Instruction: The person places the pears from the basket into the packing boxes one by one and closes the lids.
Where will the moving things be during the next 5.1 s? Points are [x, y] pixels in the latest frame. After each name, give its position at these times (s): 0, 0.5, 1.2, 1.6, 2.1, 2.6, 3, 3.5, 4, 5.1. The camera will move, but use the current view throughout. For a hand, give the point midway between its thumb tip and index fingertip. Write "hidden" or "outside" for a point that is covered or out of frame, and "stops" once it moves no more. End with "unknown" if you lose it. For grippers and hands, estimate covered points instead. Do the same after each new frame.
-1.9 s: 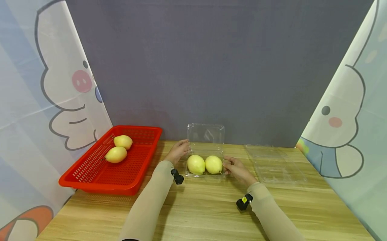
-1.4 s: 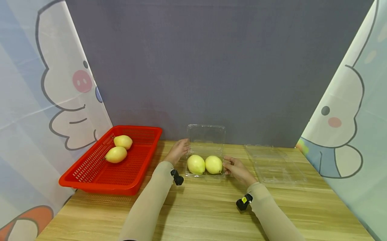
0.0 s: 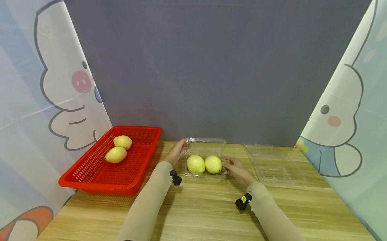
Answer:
left hand: [188, 141] [190, 144] [192, 149] [193, 152] [194, 156] [195, 159] stops
right hand: [224, 162] [224, 162] [224, 163] [224, 163] [224, 162] [226, 162] [226, 162] [225, 172] [225, 178] [223, 180]

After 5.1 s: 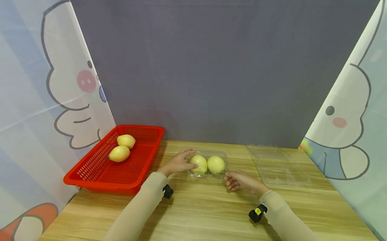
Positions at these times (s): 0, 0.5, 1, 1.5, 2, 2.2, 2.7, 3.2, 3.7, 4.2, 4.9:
left hand: [196, 161] [189, 163] [186, 169] [187, 172] stops

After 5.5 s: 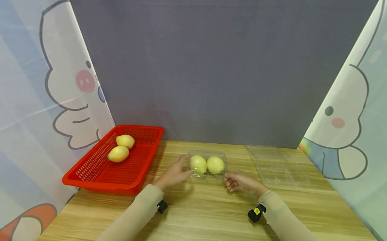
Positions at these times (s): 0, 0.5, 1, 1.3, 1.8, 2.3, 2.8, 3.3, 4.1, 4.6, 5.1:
clear plastic clamshell box with two pears: [207, 165] [207, 165] [207, 165] [207, 165] [207, 164] [207, 164] [207, 164] [207, 164] [204, 163] [199, 159] [196, 157]
left hand: [190, 166] [196, 167] [197, 168] [197, 167] [197, 167] [197, 167] [197, 168] [197, 168] [194, 166] [188, 163] [184, 160]
right hand: [226, 182] [225, 182] [226, 182] [227, 180] [230, 167] [220, 170] [217, 173] [217, 172] [213, 169] [208, 166] [204, 163]

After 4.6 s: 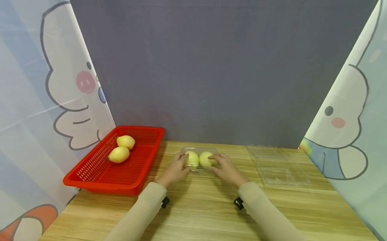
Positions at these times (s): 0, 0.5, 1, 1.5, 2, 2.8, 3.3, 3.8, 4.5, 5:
clear plastic clamshell box with two pears: [200, 159] [197, 157] [192, 154] [190, 152] [189, 149] [186, 147] stops
left hand: [188, 163] [185, 161] [181, 157] [179, 154] [176, 151] [174, 149] [174, 148] [173, 148] [173, 149] [177, 152]
right hand: [209, 166] [205, 163] [200, 159] [198, 156] [195, 153] [193, 150] [193, 150] [193, 151] stops

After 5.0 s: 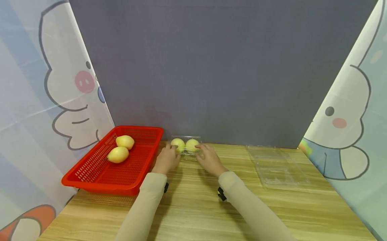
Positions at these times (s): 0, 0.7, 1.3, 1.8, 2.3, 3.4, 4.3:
left hand: [176, 152] [181, 157] [188, 158] [198, 161] [209, 167] [238, 170] [256, 172]
right hand: [194, 153] [197, 155] [208, 157] [220, 161] [238, 163] [282, 163] [306, 167]

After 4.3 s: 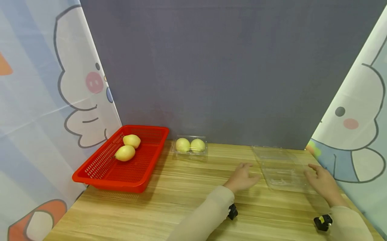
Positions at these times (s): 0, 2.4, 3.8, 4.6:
empty clear plastic clamshell box: [284, 169] [268, 168] [249, 166] [237, 165]
left hand: [260, 173] [257, 174] [236, 170] [222, 169]

